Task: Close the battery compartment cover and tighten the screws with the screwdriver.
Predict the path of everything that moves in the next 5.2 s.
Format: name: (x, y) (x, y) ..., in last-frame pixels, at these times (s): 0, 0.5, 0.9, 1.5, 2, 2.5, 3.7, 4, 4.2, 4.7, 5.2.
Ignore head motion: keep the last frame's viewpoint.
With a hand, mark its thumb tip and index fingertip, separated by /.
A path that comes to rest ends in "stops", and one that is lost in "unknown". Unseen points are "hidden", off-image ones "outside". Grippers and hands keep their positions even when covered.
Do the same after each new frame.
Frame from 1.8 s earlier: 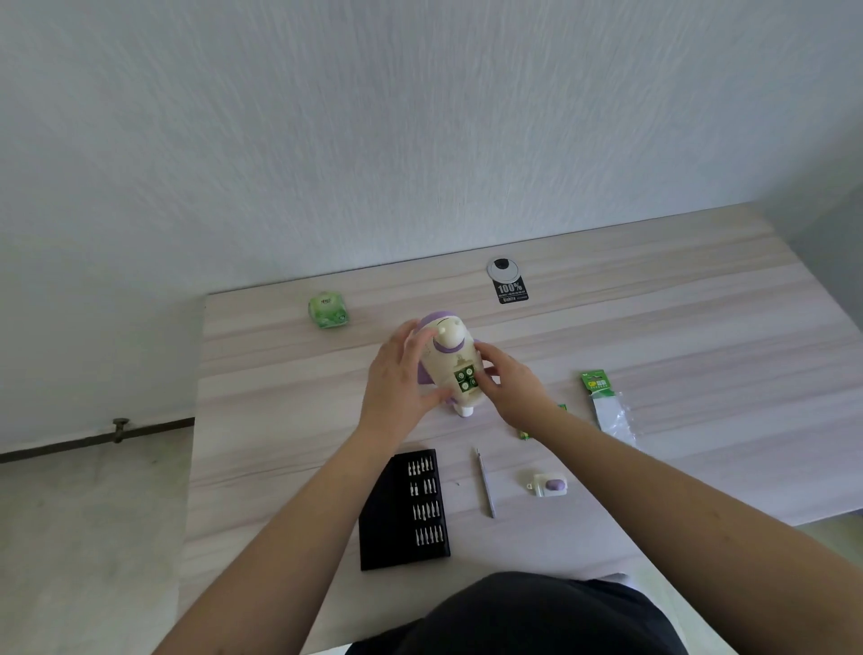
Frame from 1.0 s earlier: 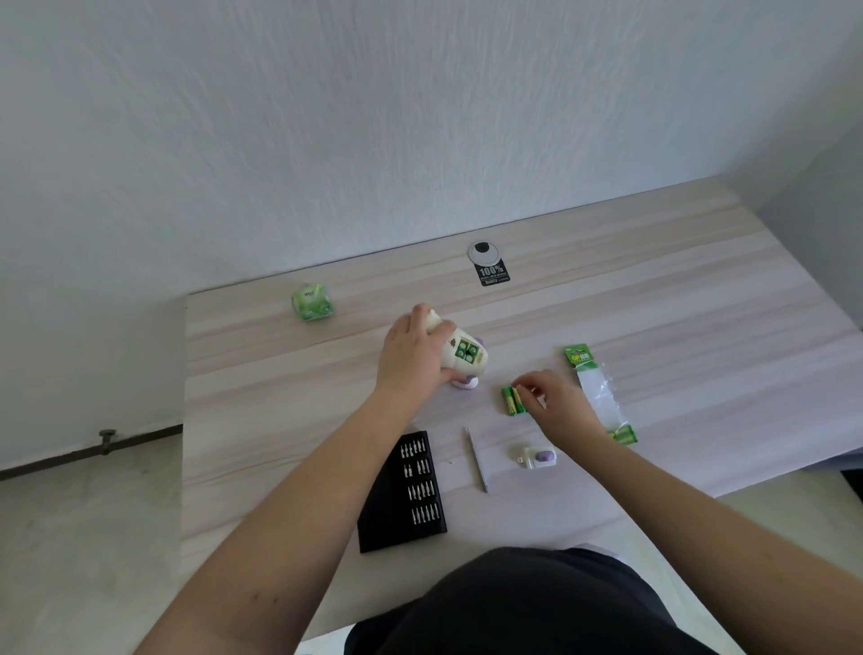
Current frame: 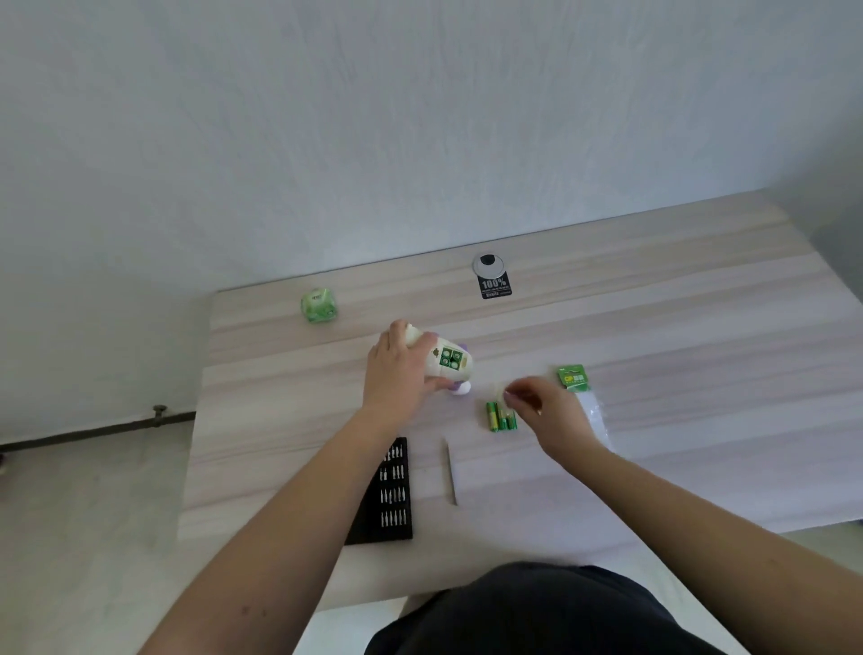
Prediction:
white and purple battery cover: (504, 394) (464, 349) (454, 347) (454, 343) (455, 343) (456, 343) (457, 348) (453, 350) stops
left hand: (453, 383)/(431, 340) (446, 378)/(431, 340) (458, 364)/(449, 338) (455, 353)/(450, 333) (455, 349)/(451, 331) (459, 350)/(453, 334) (458, 362)/(451, 341) (446, 376)/(442, 327) (446, 378)/(441, 329) (445, 383)/(439, 328) (439, 386)/(438, 330)
right hand: (509, 398)/(508, 397) (466, 349)/(463, 346) (461, 349)/(457, 346) (471, 353)/(464, 352) (461, 343)/(459, 344) (467, 345)/(463, 340) (445, 342)/(460, 334) (444, 349)/(452, 336) (443, 352)/(451, 337) (440, 355)/(448, 343) (436, 352)/(440, 346)

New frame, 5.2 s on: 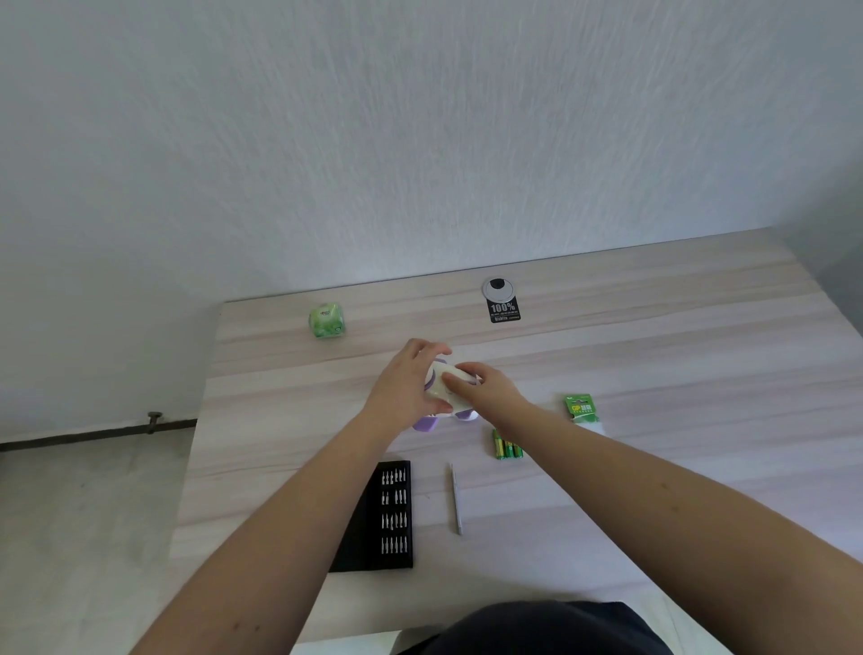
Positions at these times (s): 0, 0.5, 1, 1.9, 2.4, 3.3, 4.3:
white and purple toy: (446, 390) (445, 390) (445, 394) (432, 394) (434, 391) (434, 383) (432, 378)
white and purple battery cover: (458, 380) (456, 377) (455, 382) (451, 400) (452, 400) (446, 404) (442, 400)
left hand: (448, 411)/(449, 355) (449, 410)/(450, 354) (447, 415)/(449, 358) (438, 400)/(399, 359) (438, 399)/(405, 352) (434, 391)/(404, 340) (434, 382)/(408, 332)
right hand: (447, 377)/(450, 370) (445, 374)/(452, 370) (446, 376)/(450, 377) (451, 396)/(445, 388) (445, 396)/(450, 385) (447, 393)/(452, 378) (442, 388)/(457, 378)

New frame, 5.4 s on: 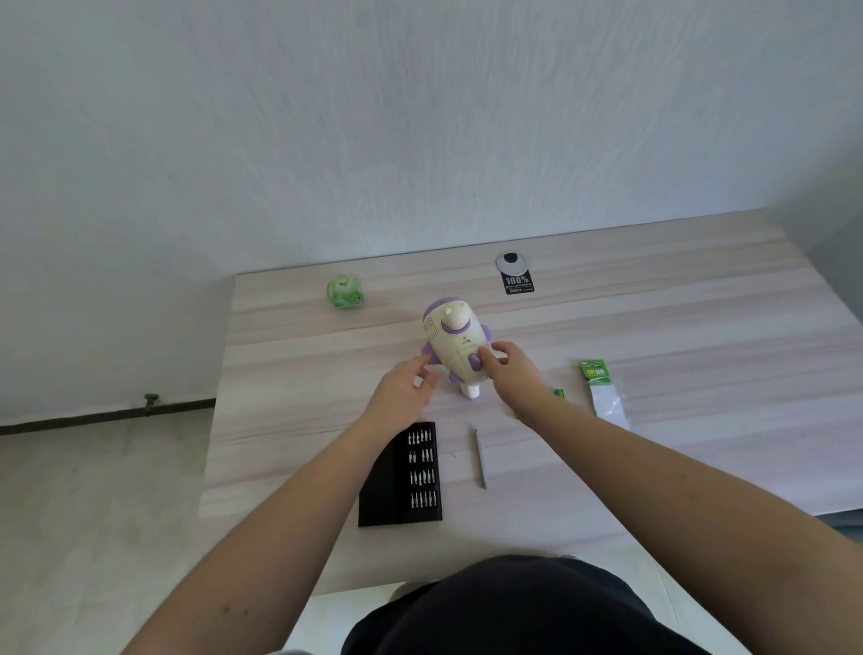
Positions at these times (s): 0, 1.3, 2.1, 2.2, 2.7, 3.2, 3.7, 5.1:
silver screwdriver: (479, 456) (490, 454) (488, 439) (484, 432) (469, 414) (478, 412) (515, 399) (600, 384)
left hand: (435, 370)/(443, 355) (455, 454)/(455, 445) (440, 423)/(438, 421) (431, 411)/(431, 402) (421, 381)/(435, 390) (438, 378)/(450, 390) (469, 368)/(481, 376) (544, 359)/(554, 382)
right hand: (481, 344)/(490, 344) (490, 461)/(499, 459) (490, 443)/(493, 445) (488, 438)/(488, 438) (484, 421)/(475, 416) (494, 417)/(483, 413) (532, 402)/(521, 401) (603, 390)/(597, 383)

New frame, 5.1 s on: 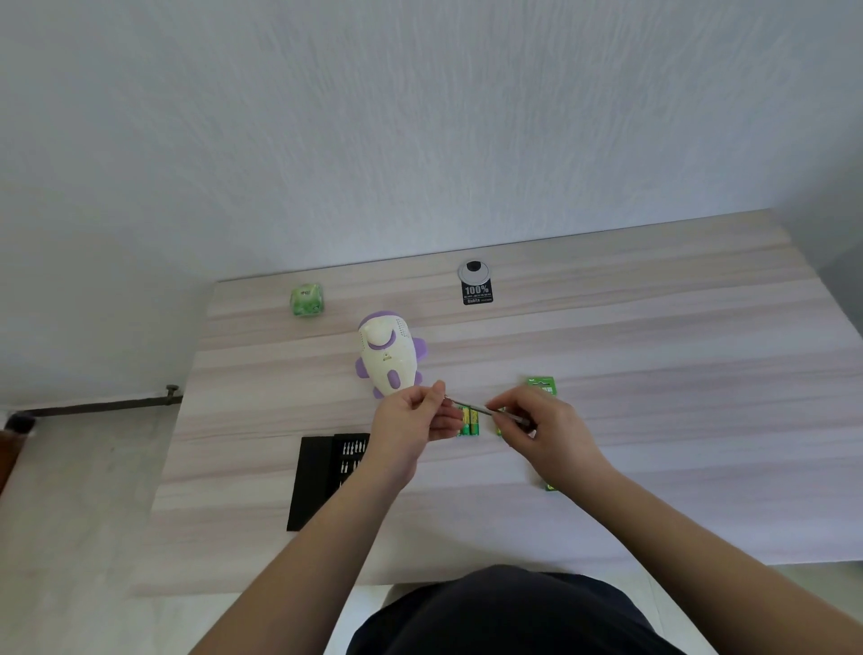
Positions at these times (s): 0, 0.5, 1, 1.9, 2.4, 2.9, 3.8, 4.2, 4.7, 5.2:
silver screwdriver: (491, 412) (484, 415) (453, 415) (401, 407) (410, 385) (409, 361) (406, 362) (407, 361) (402, 352) (389, 346)
left hand: (442, 383)/(451, 406) (439, 392)/(446, 413) (416, 390)/(421, 409) (364, 371)/(378, 390) (355, 359)/(370, 371) (386, 358)/(357, 320) (391, 361)/(377, 316) stops
right hand: (498, 418)/(490, 411) (491, 420)/(484, 415) (449, 421)/(450, 411) (397, 409)/(396, 403) (410, 388)/(410, 382) (411, 363)/(406, 361) (400, 361)/(405, 365) (400, 363)/(404, 366) (403, 344)/(407, 349) (399, 347)/(396, 341)

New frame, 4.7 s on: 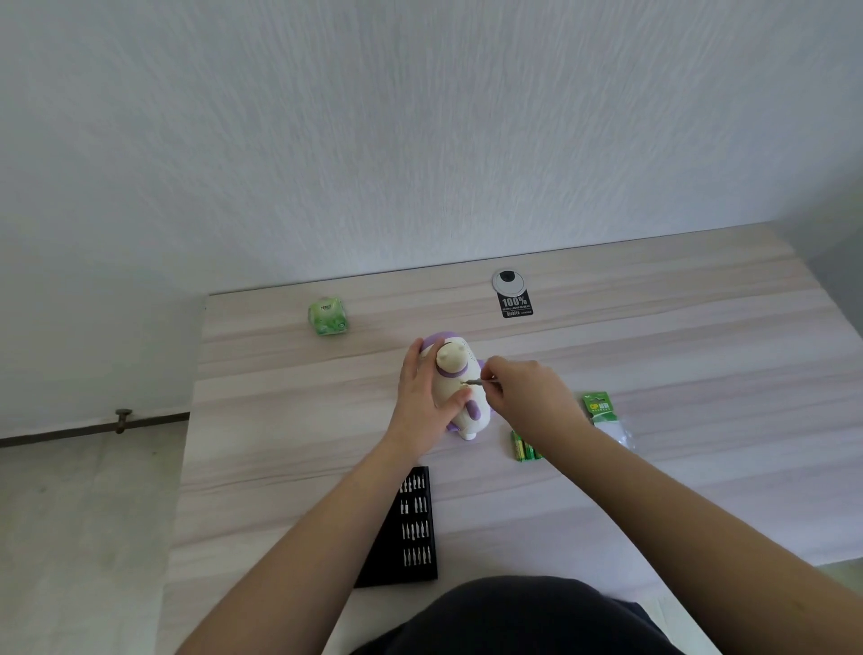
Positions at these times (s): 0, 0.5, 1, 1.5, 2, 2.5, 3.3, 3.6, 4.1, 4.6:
silver screwdriver: (488, 382) (472, 376) (469, 368) (472, 377) (472, 375) (469, 381) (467, 386) (468, 385) stops
left hand: (471, 389)/(449, 340) (467, 390)/(445, 342) (474, 389)/(456, 336) (479, 392)/(441, 349) stops
right hand: (491, 374)/(490, 378) (485, 376)/(478, 369) (485, 356)/(497, 364) (493, 371)/(483, 372) (483, 364)/(475, 359) (478, 369)/(488, 368) (485, 377)/(483, 381) (476, 370)/(482, 368) (480, 378)/(481, 381) (495, 371)/(488, 371)

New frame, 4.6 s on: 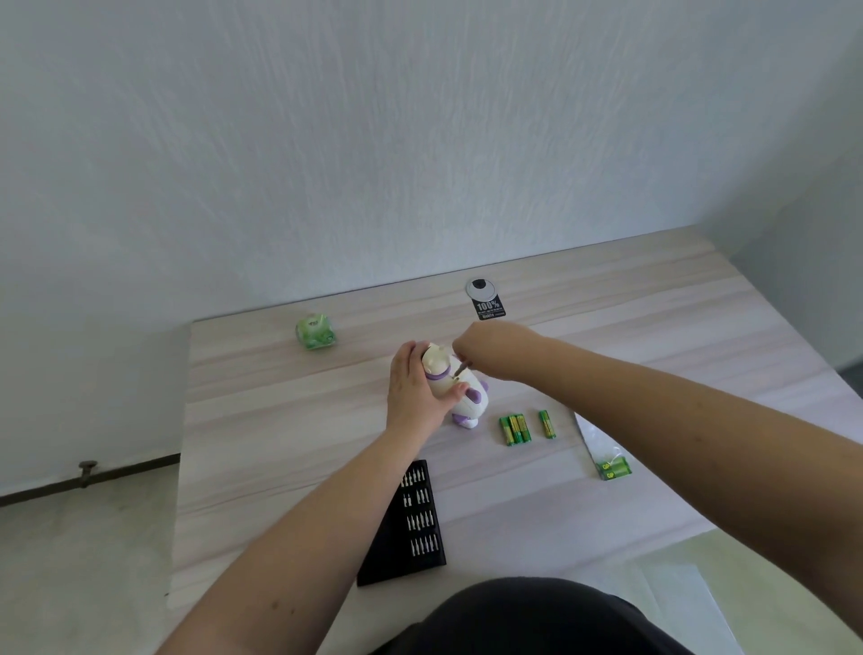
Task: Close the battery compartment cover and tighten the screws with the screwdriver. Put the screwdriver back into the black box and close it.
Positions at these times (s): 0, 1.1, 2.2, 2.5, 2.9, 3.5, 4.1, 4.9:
silver screwdriver: (462, 366) (463, 363) (455, 405) (479, 434) (476, 463) (394, 532) (395, 521) (402, 522)
small screwdriver bit: hidden hidden hidden (493, 399) (486, 451) (413, 463) (429, 487) (421, 492)
left hand: (462, 387)/(426, 348) (464, 385)/(427, 347) (458, 404)/(465, 405) (480, 420)/(482, 420) (484, 458)/(481, 465) (390, 513)/(394, 514) (392, 501)/(390, 502) (396, 505)/(388, 500)
right hand: (481, 354)/(475, 356) (463, 349)/(491, 360) (470, 421)/(460, 420) (502, 402)/(491, 397) (482, 441)/(482, 446) (412, 454)/(410, 456) (429, 491)/(432, 485) (423, 490)/(425, 488)

